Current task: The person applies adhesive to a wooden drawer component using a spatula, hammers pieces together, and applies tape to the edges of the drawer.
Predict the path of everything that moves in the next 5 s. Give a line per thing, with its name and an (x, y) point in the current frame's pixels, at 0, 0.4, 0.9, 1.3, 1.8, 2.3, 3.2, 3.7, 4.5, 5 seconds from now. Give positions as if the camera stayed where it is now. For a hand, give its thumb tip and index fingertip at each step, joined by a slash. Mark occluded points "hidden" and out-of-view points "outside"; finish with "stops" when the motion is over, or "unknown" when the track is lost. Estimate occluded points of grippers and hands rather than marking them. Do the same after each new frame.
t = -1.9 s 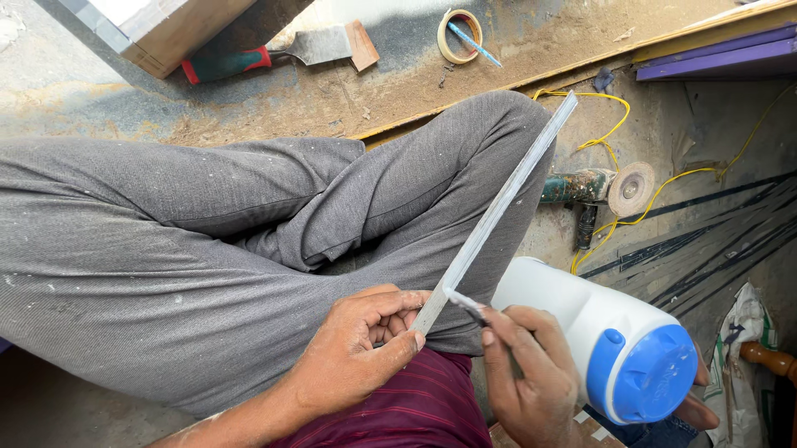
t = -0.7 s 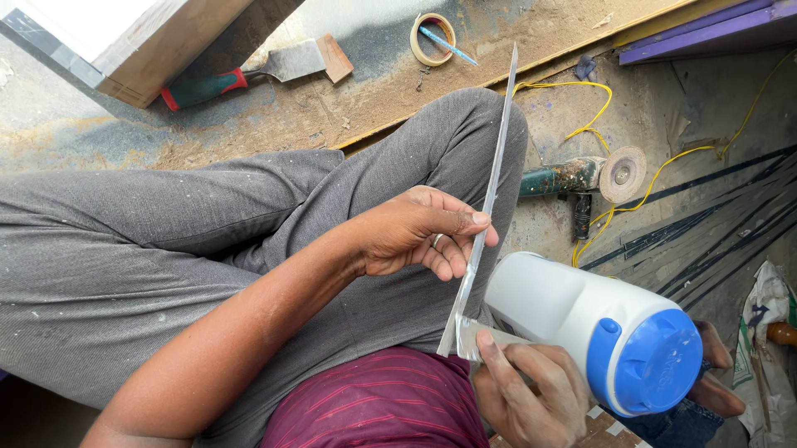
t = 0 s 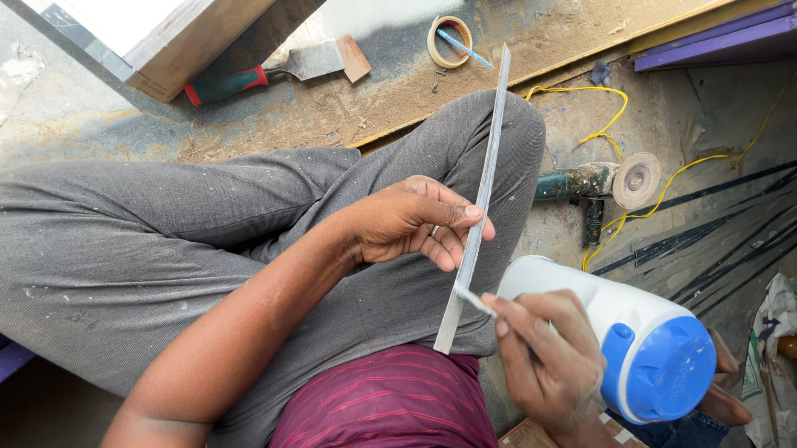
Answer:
long dark edge banding strip: (482, 203) (468, 188) (463, 186) (459, 180) (455, 172) (427, 149) outside outside outside outside
flat metal glue spatula: (481, 306) (485, 299) (473, 284) (468, 276) (456, 284) (745, 421) hidden hidden hidden hidden
left hand: (473, 213)/(484, 235) (457, 199)/(471, 220) (452, 200)/(467, 221) (448, 195)/(462, 216) (443, 192)/(458, 212) (399, 185)/(421, 201) outside outside (202, 10)/(195, 13) (196, 19)/(193, 27)
right hand: (502, 314)/(495, 296) (489, 318)/(496, 301) (493, 303)/(487, 280) (492, 299)/(487, 278) (484, 301)/(471, 279) (766, 395)/(789, 355) (477, 130)/(484, 106) outside outside outside

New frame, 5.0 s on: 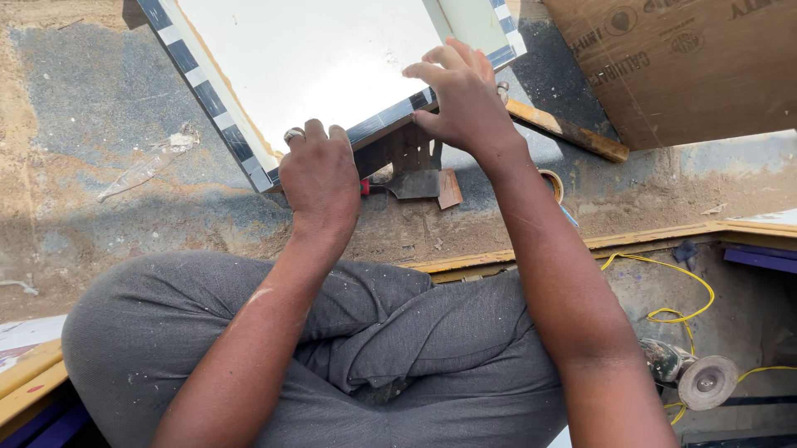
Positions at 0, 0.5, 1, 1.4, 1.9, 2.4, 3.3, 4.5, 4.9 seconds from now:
long dark edge banding strip: (392, 116) (397, 113) (411, 108) (412, 108) (384, 116) (396, 110) stops
masking tape roll: (550, 187) (550, 187) (550, 187) (550, 187) (550, 187) (550, 187) (538, 195) (441, 186) (504, 130)
blue pencil: (567, 214) (567, 214) (567, 214) (567, 214) (567, 214) (567, 214) (534, 195) (538, 217) (538, 217)
left hand: (331, 152)/(326, 159) (330, 154)/(327, 156) (339, 155)/(331, 149) (326, 165)/(318, 161) (289, 174)/(286, 166) (312, 178)/(299, 144) (396, 164)/(384, 129) (413, 161)/(406, 165) (499, 35)/(489, 42)
right hand: (422, 115)/(415, 72) (470, 85)/(474, 60) (483, 82)/(472, 62) (495, 77)/(485, 60) (501, 58)/(486, 56) (554, 82)/(555, 47) (551, 197)/(554, 201) (448, 207)/(451, 194) (506, 85)/(497, 102)

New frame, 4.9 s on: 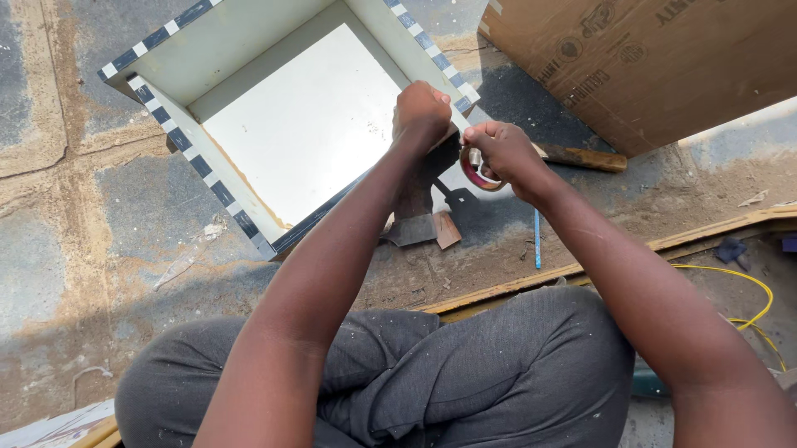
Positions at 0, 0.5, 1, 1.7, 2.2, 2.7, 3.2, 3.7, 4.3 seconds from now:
masking tape roll: (483, 165) (477, 156) (469, 158) (463, 169) (456, 180) (308, 254) (307, 271) (301, 271) (307, 298)
left hand: (449, 90)/(443, 97) (461, 97)/(445, 107) (465, 101)/(458, 106) (468, 113)/(458, 106) (453, 176)/(433, 169) (280, 223)/(268, 229) (283, 224)/(274, 228) (293, 224)/(277, 227) (291, 250)/(278, 238)
right hand: (466, 128)/(464, 144) (462, 115)/(459, 136) (460, 114)/(453, 134) (466, 124)/(463, 126) (469, 176)/(447, 161) (285, 247)/(294, 247) (284, 251)/(290, 264) (276, 245)/(278, 259) (307, 265)/(294, 260)

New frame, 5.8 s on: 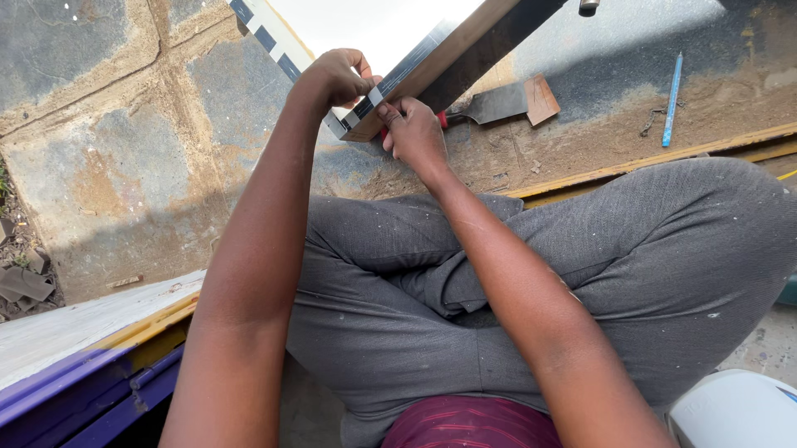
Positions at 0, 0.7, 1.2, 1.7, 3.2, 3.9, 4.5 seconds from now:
masking tape roll: (396, 134) (401, 152) (425, 65) (429, 131) (460, 101) (458, 92) (477, 100)
left hand: (388, 79)/(370, 85) (393, 104)/(370, 81) (417, 49)/(408, 57) (413, 60)/(409, 65) (431, 2)/(425, 8) (456, 11)/(432, 32) (459, 36)/(438, 16)
right hand: (373, 98)/(376, 114) (405, 96)/(390, 98) (426, 72)/(421, 19) (403, 72)/(406, 100) (433, 35)/(443, 42) (430, 31)/(427, 62) (507, 38)/(486, 24)

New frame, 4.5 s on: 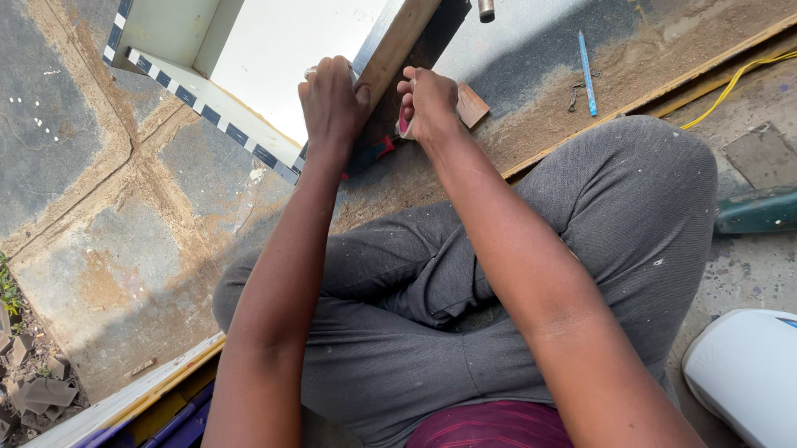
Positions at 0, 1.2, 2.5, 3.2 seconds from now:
masking tape roll: (406, 118) (407, 99) (423, 64) (425, 69)
left hand: (373, 68)/(348, 58) (387, 24)/(371, 47) outside (411, 9)/outside
right hand: (413, 60)/(393, 52) (354, 38)/(363, 70) (376, 12)/(381, 33) (399, 32)/(384, 36)

